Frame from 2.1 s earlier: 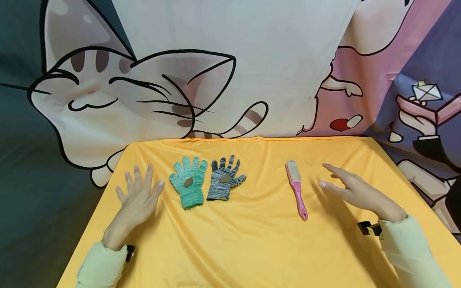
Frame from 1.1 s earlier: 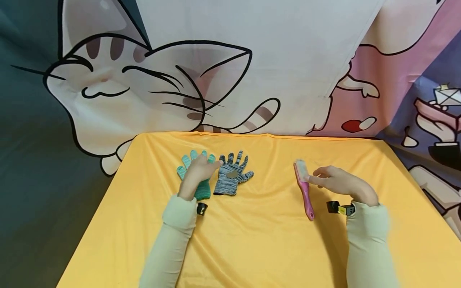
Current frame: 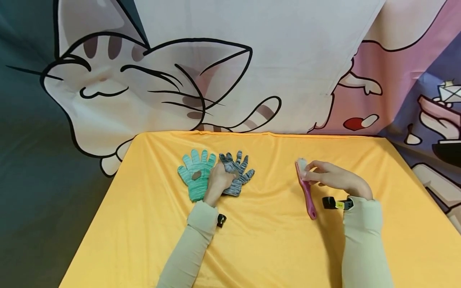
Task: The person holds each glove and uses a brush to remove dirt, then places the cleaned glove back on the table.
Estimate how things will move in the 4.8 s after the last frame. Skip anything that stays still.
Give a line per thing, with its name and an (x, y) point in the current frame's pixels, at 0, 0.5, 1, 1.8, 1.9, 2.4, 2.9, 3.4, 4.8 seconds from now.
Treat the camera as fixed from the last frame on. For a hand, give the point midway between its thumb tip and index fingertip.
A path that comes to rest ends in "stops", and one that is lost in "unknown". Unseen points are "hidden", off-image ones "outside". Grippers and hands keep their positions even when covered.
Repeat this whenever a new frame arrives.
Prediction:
gray striped knit glove: (236, 174) (238, 176) (243, 178) (245, 174) (246, 170) (251, 162) (249, 154) (247, 152) (249, 149)
pink brush: (306, 187) (306, 187) (307, 187) (306, 186) (306, 185) (299, 177) (294, 151) (276, 157) (274, 158)
brown dirt patch: hidden hidden hidden hidden hidden (252, 163) (251, 155) (252, 153) (255, 156)
left hand: (232, 175) (234, 177) (238, 183) (241, 175) (239, 169) (241, 168) (241, 161) (246, 155) (249, 155)
right hand: (304, 176) (308, 176) (303, 194) (307, 193) (308, 192) (300, 184) (294, 158) (281, 163) (271, 157)

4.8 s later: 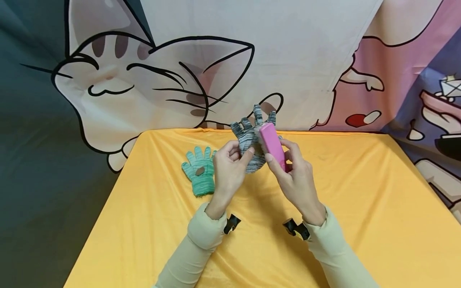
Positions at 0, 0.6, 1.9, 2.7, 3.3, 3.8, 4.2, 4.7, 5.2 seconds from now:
gray striped knit glove: (251, 143) (251, 147) (252, 149) (248, 153) (248, 154) (241, 151) (248, 155) (245, 154) (242, 151)
pink brush: (275, 152) (271, 153) (272, 153) (271, 154) (268, 155) (265, 159) (268, 154) stops
left hand: (251, 149) (255, 149) (255, 154) (248, 152) (251, 155) (238, 148) (249, 156) (247, 152) (241, 148)
right hand: (272, 150) (269, 153) (271, 154) (268, 156) (265, 158) (262, 162) (265, 157) stops

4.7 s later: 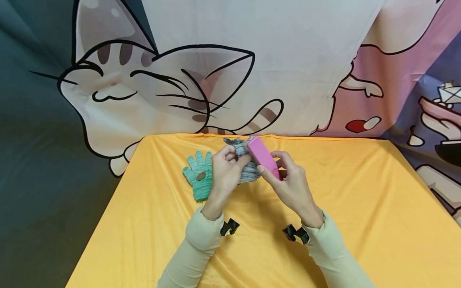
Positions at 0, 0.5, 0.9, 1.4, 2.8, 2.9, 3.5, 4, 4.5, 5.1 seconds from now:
left hand: (247, 156) (242, 152) (254, 162) (246, 156) (245, 154) (244, 152) (239, 149) (252, 159) (244, 151) (236, 150)

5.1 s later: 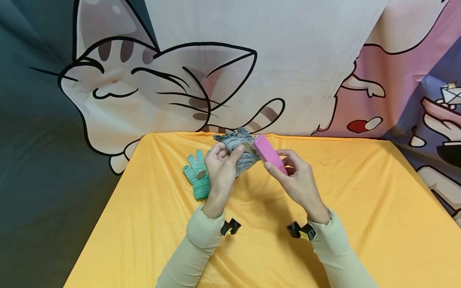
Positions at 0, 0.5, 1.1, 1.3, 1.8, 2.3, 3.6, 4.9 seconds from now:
gray striped knit glove: (242, 150) (243, 151) (253, 160) (250, 157) (244, 151) (240, 149) (251, 158) (244, 151)
left hand: (237, 149) (236, 148) (254, 155) (249, 151) (240, 147) (232, 146) (252, 151) (238, 147)

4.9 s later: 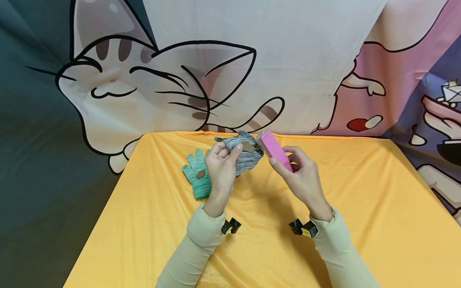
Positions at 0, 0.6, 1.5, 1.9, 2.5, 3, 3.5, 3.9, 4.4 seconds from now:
gray striped knit glove: (243, 150) (254, 161) (242, 150) (241, 150) (255, 161) (247, 157) (243, 154) (243, 154) (250, 160)
pink brush: (278, 154) (271, 157) (270, 158) (274, 156) (270, 157) (268, 159) (268, 159) (271, 158) (273, 156)
brown dirt patch: (248, 146) (247, 147) (246, 148) (246, 146) hidden hidden hidden (258, 162) hidden
left hand: (237, 147) (256, 154) (237, 147) (235, 148) (254, 153) (242, 149) (234, 145) (233, 145) (240, 149)
right hand: (275, 157) (268, 159) (267, 161) (271, 158) (269, 159) (265, 162) (265, 163) (267, 161) (270, 158)

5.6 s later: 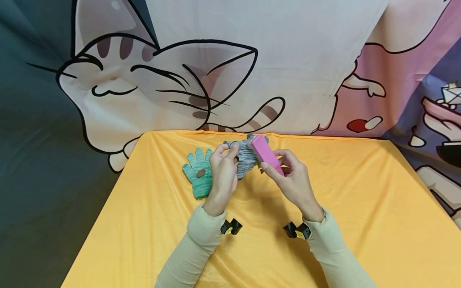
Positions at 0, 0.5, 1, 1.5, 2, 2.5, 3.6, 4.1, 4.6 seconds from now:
gray striped knit glove: (245, 156) (242, 154) (243, 154) (250, 160) (256, 165) (261, 169) (267, 176) (270, 169) (273, 162)
pink brush: (269, 158) (269, 157) (273, 157) (273, 155) (274, 157) (274, 157) (276, 161) (286, 164) (292, 161)
left hand: (235, 145) (228, 144) (227, 144) (242, 150) (257, 157) (253, 157) (261, 157) (262, 165) (266, 164)
right hand: (267, 161) (267, 162) (271, 159) (271, 157) (267, 161) (267, 160) (270, 167) (276, 162) (281, 156)

